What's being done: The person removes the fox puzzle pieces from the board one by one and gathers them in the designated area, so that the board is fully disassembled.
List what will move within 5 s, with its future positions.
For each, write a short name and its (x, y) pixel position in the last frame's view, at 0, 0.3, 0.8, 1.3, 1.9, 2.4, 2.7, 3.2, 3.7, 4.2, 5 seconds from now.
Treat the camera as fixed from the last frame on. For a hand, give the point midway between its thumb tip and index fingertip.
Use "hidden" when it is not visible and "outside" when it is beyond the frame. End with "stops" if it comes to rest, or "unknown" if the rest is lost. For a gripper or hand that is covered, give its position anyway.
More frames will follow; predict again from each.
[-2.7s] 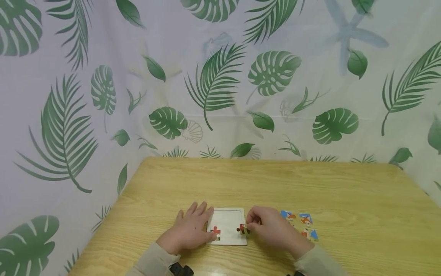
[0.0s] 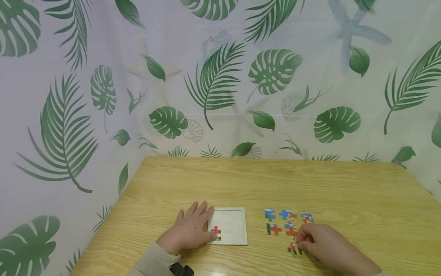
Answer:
right hand: (298, 236) (298, 236) (298, 237) (297, 237) (295, 231) (293, 227) (292, 223) (285, 220) (273, 217) (259, 214) (229, 220)

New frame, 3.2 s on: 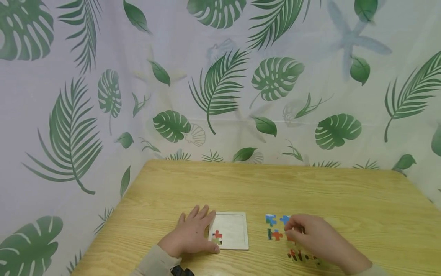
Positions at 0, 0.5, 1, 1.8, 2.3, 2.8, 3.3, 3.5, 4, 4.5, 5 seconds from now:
right hand: (286, 225) (275, 222) (260, 220) (230, 225) (224, 226) (225, 228) (225, 226) (224, 227) (225, 225) stops

